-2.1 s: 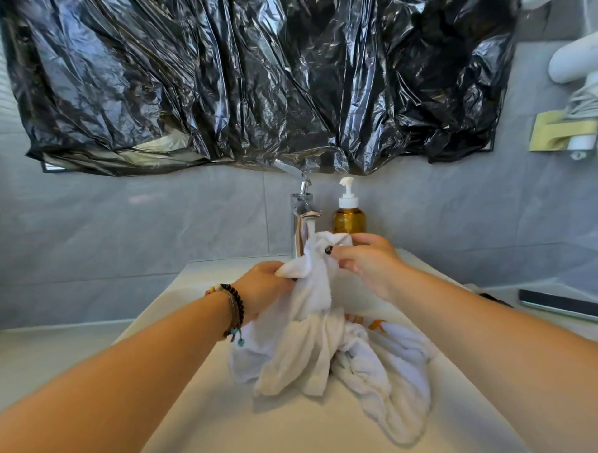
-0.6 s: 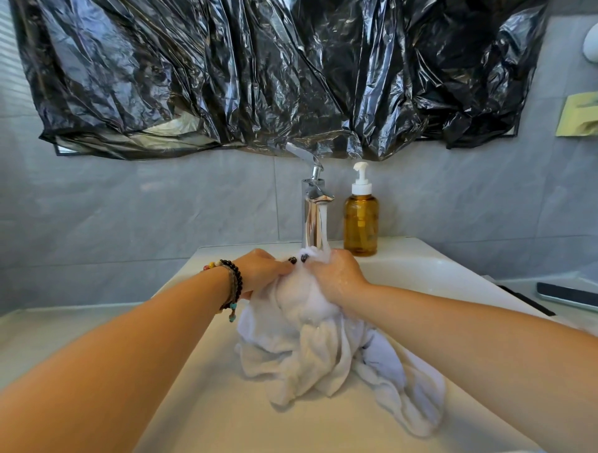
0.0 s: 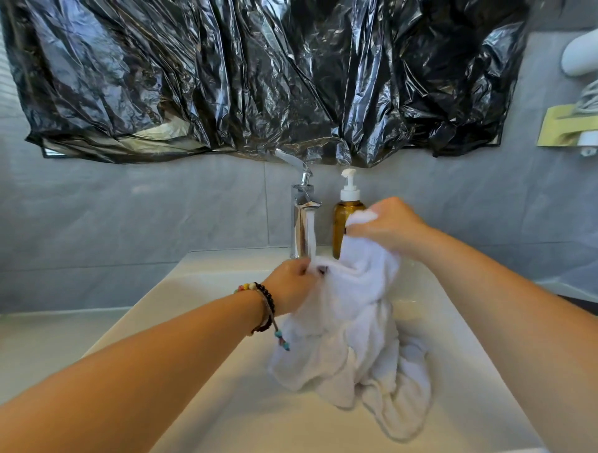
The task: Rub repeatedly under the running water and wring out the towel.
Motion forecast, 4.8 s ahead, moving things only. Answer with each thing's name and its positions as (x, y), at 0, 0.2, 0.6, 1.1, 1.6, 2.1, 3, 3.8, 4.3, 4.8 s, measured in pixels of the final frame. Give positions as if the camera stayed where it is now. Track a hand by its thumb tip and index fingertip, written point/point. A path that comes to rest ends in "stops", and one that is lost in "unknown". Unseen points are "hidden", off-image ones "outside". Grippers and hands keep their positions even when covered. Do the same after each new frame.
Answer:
white towel: (350, 327) (345, 330) (293, 334) (323, 309) (286, 292) (292, 355) (298, 357) (330, 291) (329, 301) (353, 324)
left hand: (320, 269)/(326, 278) (330, 243)/(334, 257) (305, 257)/(304, 261) (304, 252)/(298, 254) (282, 198)/(280, 195) (286, 287)/(288, 290) (304, 281)/(303, 277) (283, 222)/(286, 217) (302, 264)/(295, 264) (303, 288)/(306, 280)
right hand: (348, 228)/(366, 231) (362, 272)/(377, 271) (303, 323)/(297, 299) (341, 223)/(357, 218) (313, 252)/(329, 250) (321, 322)/(317, 309) (304, 319)/(298, 297) (378, 312)/(387, 301) (333, 257)/(332, 256) (338, 297)/(333, 287)

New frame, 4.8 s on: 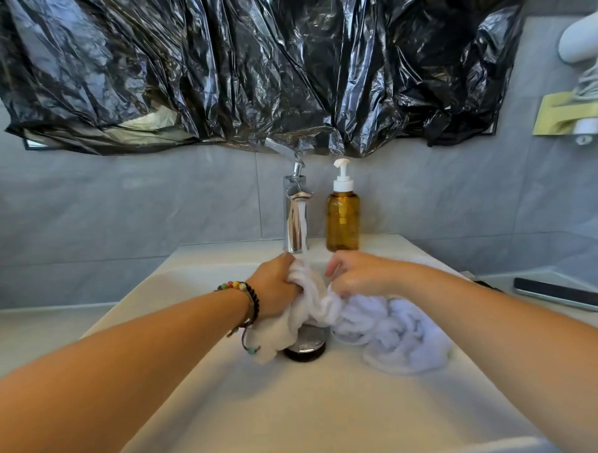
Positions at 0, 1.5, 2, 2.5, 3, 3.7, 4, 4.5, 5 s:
white towel: (346, 316) (314, 288) (278, 283) (340, 286) (344, 297) (327, 299) (333, 298) (311, 331) (358, 306)
left hand: (295, 280)/(299, 272) (269, 278)/(262, 280) (254, 232)/(258, 237) (321, 276)/(313, 286) (304, 250)/(303, 266) (267, 247)/(262, 260) (268, 257)/(269, 267) (274, 238)/(278, 243) (304, 331)/(300, 331)
right hand: (331, 289)/(326, 279) (305, 247)/(315, 249) (276, 234)/(280, 250) (334, 203)/(337, 221) (327, 247)/(334, 245) (304, 265)/(316, 259) (323, 271)/(325, 262) (423, 233)/(418, 266) (353, 266)/(354, 257)

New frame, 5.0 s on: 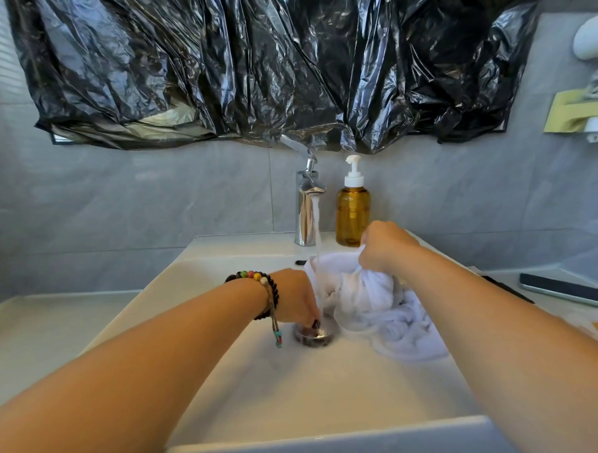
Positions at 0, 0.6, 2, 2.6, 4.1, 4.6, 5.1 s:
white towel: (366, 297) (365, 301) (337, 303) (332, 305) (345, 292) (352, 286) (336, 308)
left hand: (316, 319)/(312, 319) (310, 327)/(317, 339) (309, 267)/(298, 289) (284, 237)/(298, 240) (330, 280)/(327, 285) (319, 275)/(309, 280) (280, 250)/(273, 248)
right hand: (363, 259)/(363, 251) (346, 268)/(353, 260) (332, 230)/(323, 225) (307, 250)/(303, 245) (331, 223)/(330, 226) (364, 211)/(369, 213) (300, 298)/(296, 272)

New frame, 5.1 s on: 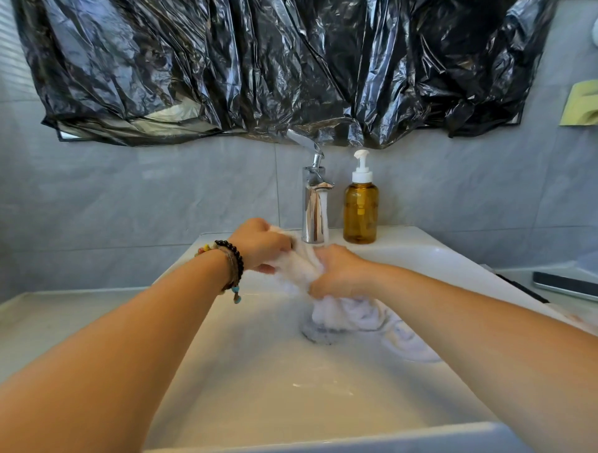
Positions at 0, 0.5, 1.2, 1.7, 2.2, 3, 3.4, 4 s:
white towel: (344, 306) (356, 294) (365, 299) (305, 267) (305, 314) (374, 325) (370, 321) (296, 254)
left hand: (287, 247)/(280, 244) (333, 299)/(333, 261) (318, 282)/(300, 272) (305, 279)/(324, 279) (327, 323)/(333, 318) (319, 299)/(319, 279) (309, 275)/(306, 256) (274, 312)/(257, 295)
right hand: (307, 295)/(303, 269) (331, 269)/(320, 250) (352, 252)/(346, 246) (330, 277)/(314, 239) (317, 295)/(306, 261) (332, 300)/(326, 300) (322, 299)/(322, 280) (304, 251)/(322, 250)

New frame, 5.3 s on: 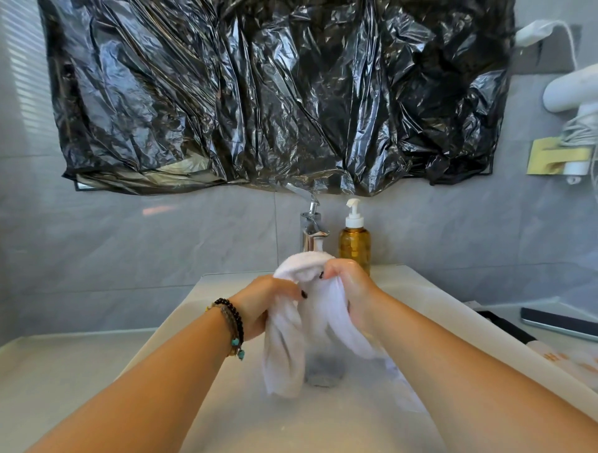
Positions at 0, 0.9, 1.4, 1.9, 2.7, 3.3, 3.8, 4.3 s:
white towel: (313, 304) (327, 357) (334, 373) (327, 364) (294, 298) (298, 295) (294, 294) (284, 294)
left hand: (305, 302)/(314, 288) (350, 348)/(350, 344) unknown
right hand: (318, 282)/(300, 276) (296, 299)/(288, 286) (294, 286)/(312, 288) (305, 259)/(309, 277) (275, 325)/(285, 299) (279, 328)/(282, 306) (265, 329)/(273, 311) (309, 354)/(309, 332)

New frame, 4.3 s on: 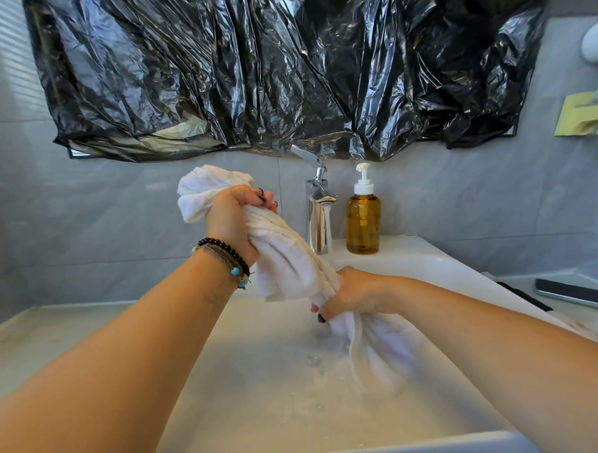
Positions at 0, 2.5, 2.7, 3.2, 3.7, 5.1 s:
white towel: (290, 262) (329, 317) (310, 288) (301, 268) (303, 269) (275, 276)
left hand: (262, 202)/(255, 196) (352, 280)/(354, 285) (329, 258)/(325, 260) (317, 232)/(316, 232) (315, 239)/(308, 237) (291, 243)/(272, 238)
right hand: (316, 323)/(316, 302) (304, 227)/(314, 238) (330, 247)/(330, 263) (307, 241)/(283, 264) (308, 275)/(307, 281) (317, 333)/(322, 332)

